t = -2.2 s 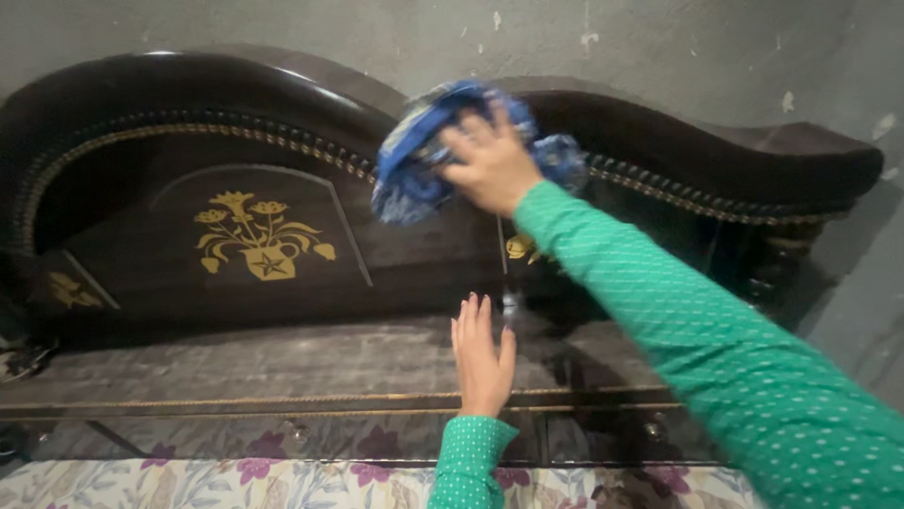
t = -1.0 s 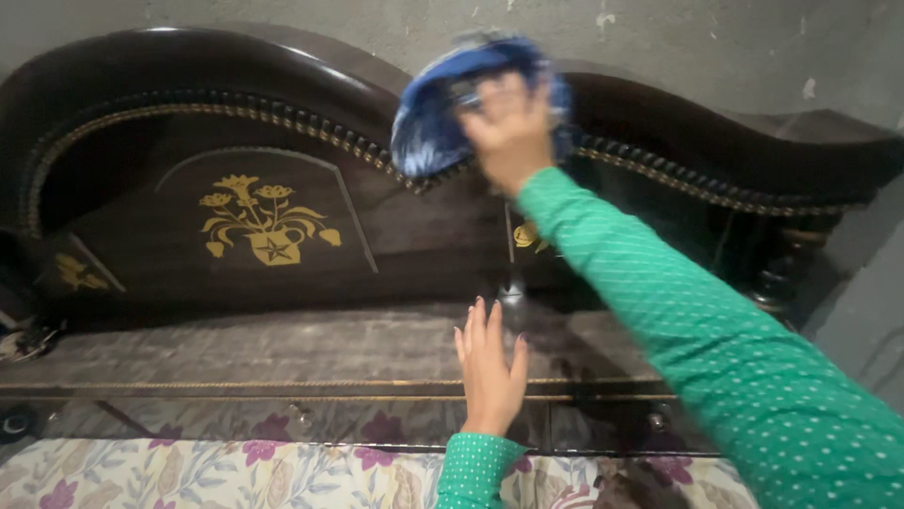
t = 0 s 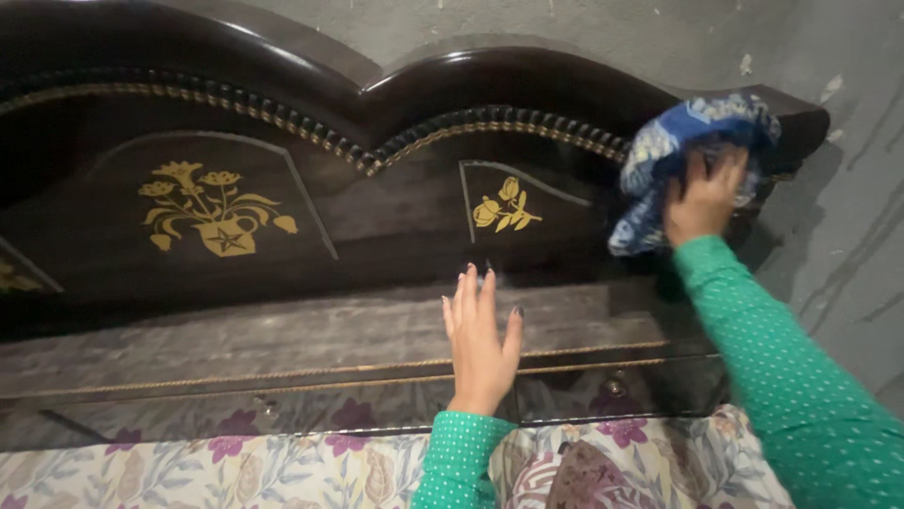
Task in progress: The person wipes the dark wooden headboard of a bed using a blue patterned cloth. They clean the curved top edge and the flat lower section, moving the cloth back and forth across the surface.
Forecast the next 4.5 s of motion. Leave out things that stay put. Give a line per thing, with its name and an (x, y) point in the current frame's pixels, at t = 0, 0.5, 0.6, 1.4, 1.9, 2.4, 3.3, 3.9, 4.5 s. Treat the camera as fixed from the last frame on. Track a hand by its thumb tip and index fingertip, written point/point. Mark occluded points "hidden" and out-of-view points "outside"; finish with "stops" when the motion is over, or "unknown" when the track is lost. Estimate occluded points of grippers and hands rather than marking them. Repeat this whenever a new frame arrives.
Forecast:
blue patterned cloth: (689, 153) (429, 86) (441, 84) (670, 118) (730, 144) (758, 155) (726, 146) (741, 167) (719, 125)
left hand: (516, 313)/(489, 273) (501, 266)/(469, 221) (487, 227)/(452, 181) (567, 76)/(543, 53) (565, 64)/(545, 44) (567, 59)/(546, 37) (564, 53)/(545, 25) (558, 60)/(540, 29) (557, 87)/(548, 29)
right hand: (672, 181)/(694, 153) (430, 117)/(416, 101) (446, 111)/(430, 96) (650, 141)/(671, 95) (718, 161)/(746, 122) (788, 141)/(838, 126) (694, 180)/(724, 140) (703, 174)/(749, 170) (696, 112)/(740, 72)

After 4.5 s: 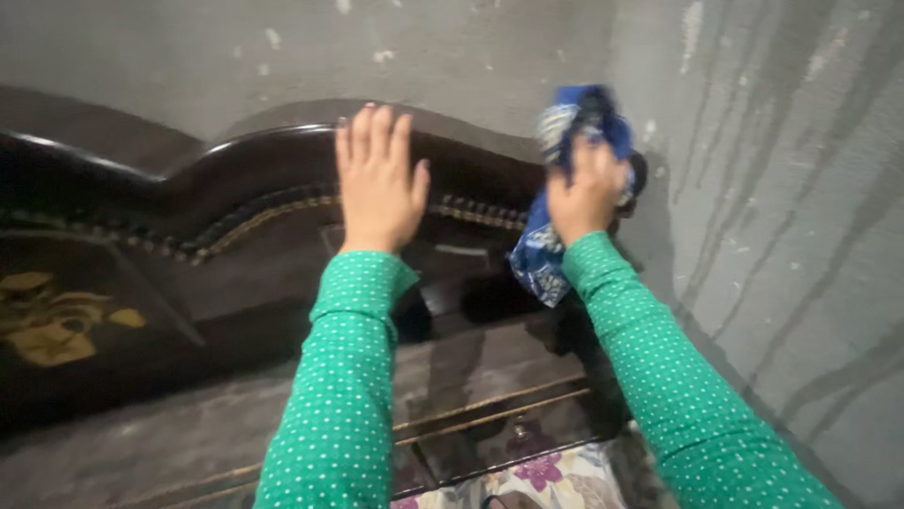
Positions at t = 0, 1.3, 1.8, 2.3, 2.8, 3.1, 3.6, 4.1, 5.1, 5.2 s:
blue patterned cloth: (573, 177) (208, 191) (371, 124) (179, 173) (399, 128) (219, 200) (176, 168) (85, 157) (356, 146) (289, 147)
left hand: (422, 163)/(402, 114) (259, 190)/(212, 163) (402, 163)/(398, 133) (239, 164)/(216, 159) (433, 170)/(429, 134) (224, 182)/(208, 165) (237, 172)/(219, 163) (128, 180)/(98, 149) (382, 190)/(398, 153) (325, 191)/(331, 149)
right hand: (553, 168)/(578, 132) (467, 144)/(477, 137) (487, 154)/(482, 152) (481, 147)/(487, 152) (492, 150)/(500, 156) (490, 153)/(491, 152) (491, 156)/(491, 154) stops

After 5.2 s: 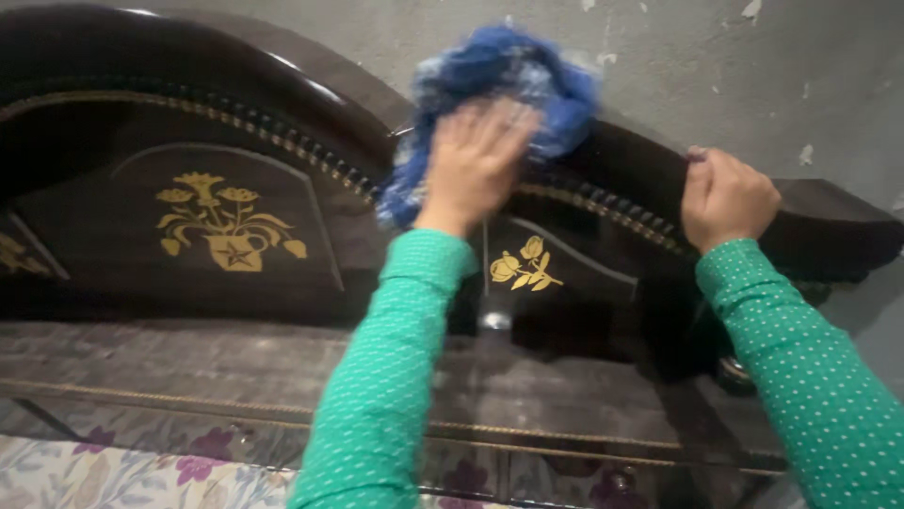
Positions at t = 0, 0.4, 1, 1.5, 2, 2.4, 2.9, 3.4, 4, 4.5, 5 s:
blue patterned cloth: (492, 102) (199, 67) (581, 151) (395, 101) (631, 134) (483, 98) (494, 100) (545, 92) (309, 65) (512, 124) (295, 69)
left hand: (507, 153)/(532, 112) (266, 118)/(245, 66) (596, 208)/(620, 178) (432, 102)/(420, 109) (690, 161)/(682, 155) (510, 96)/(493, 108) (549, 102)/(543, 105) (570, 115)/(557, 103) (337, 77)/(335, 81) (549, 152)/(560, 109) (281, 58)/(276, 51)
right hand: (701, 164)/(694, 161) (692, 155)/(693, 160) (702, 160)/(707, 174) (708, 158)/(705, 161) (702, 164)/(706, 179) (701, 160)/(696, 154) (709, 157)/(708, 155) (708, 163)/(708, 156) (703, 164)/(700, 159) (717, 169)/(710, 165) (725, 181)/(711, 181)

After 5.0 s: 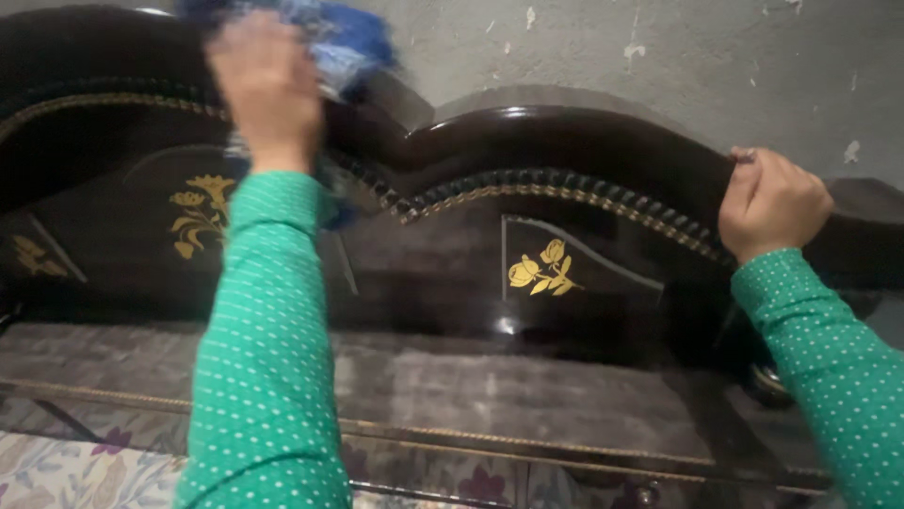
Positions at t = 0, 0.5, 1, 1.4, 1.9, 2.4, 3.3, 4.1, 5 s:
blue patterned cloth: (311, 59) (283, 145) (661, 161) (792, 192) (785, 197) (731, 150) (650, 122) (892, 227) (801, 242)
left hand: (297, 49)/(291, 42) (390, 159)/(364, 142) (684, 214)/(679, 202) (819, 245)/(817, 216) (701, 200)/(710, 189) (569, 141)/(568, 73) (564, 155)/(562, 85) (560, 139)/(561, 65) (564, 141)/(565, 63)
right hand: (753, 172)/(739, 172) (751, 164)/(738, 169) (746, 169)/(742, 165) outside (809, 195)/(851, 149) (624, 160)/(622, 111) (590, 50)/(593, 25) outside (766, 253)/(787, 237)

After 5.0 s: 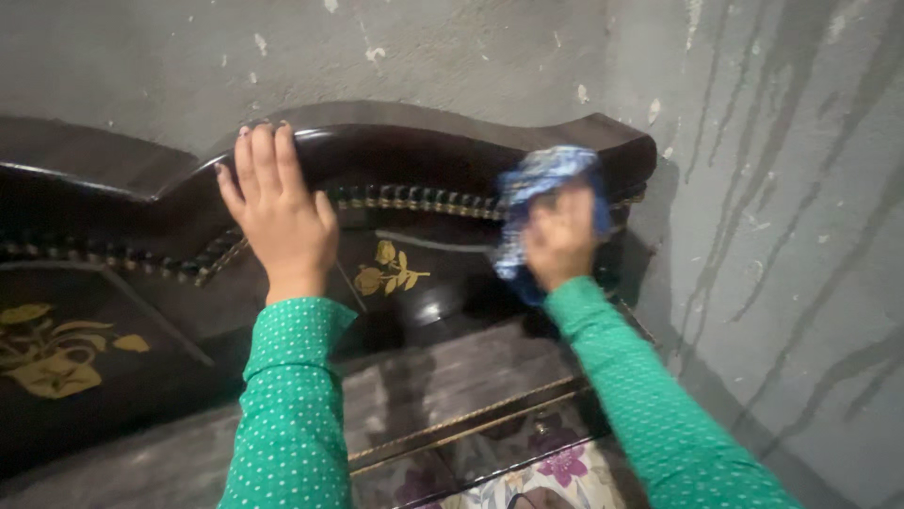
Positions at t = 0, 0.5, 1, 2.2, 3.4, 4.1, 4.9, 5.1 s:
blue patterned cloth: (548, 209) (541, 205) (480, 188) (405, 165) (372, 228) (376, 240) (262, 202) (335, 186)
left hand: (322, 191)/(284, 128) (330, 198)/(289, 131) (330, 200)/(293, 132) (322, 198)/(285, 131) (387, 240)/(296, 168) (325, 195)/(331, 143) (238, 128)/(189, 157) (323, 127)/(289, 124)
right hand: (531, 226)/(538, 209) (511, 211)/(540, 186) (448, 208)/(456, 198) (362, 203)/(352, 186) (335, 158)/(291, 126) (487, 169)/(491, 143) (485, 174)/(494, 157) (490, 169)/(496, 166)

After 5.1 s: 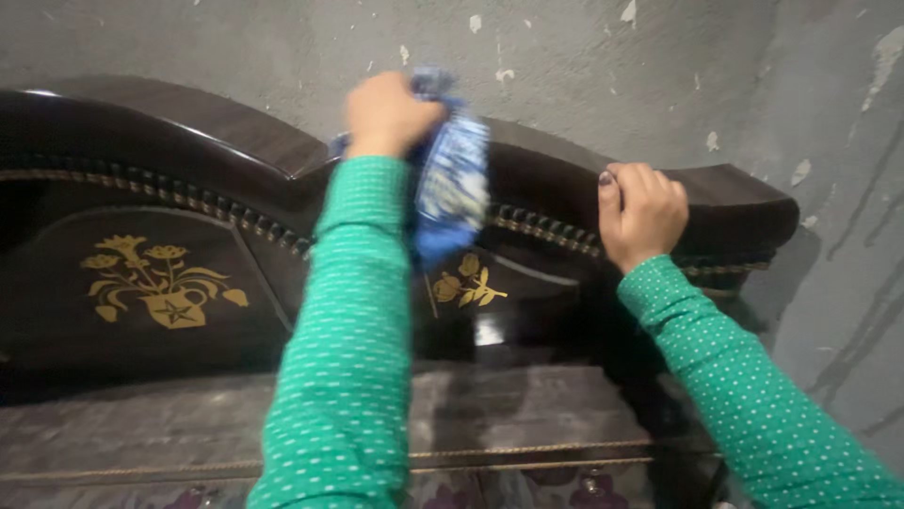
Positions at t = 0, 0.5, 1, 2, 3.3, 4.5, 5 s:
blue patterned cloth: (441, 170) (597, 213) (569, 201) (685, 225) (660, 208) (678, 233) (628, 228)
left hand: (443, 111)/(412, 104) (662, 129)/(612, 151) (502, 125)/(488, 128) (521, 168)/(497, 117) (528, 162)/(503, 112) (525, 163)/(495, 115) (521, 165)/(499, 115)
right hand: (604, 177)/(609, 176) (646, 175)/(637, 184) (524, 161)/(536, 118) (641, 183)/(646, 167) (638, 187)/(659, 157) (619, 262)/(618, 233) (603, 259)/(589, 245)

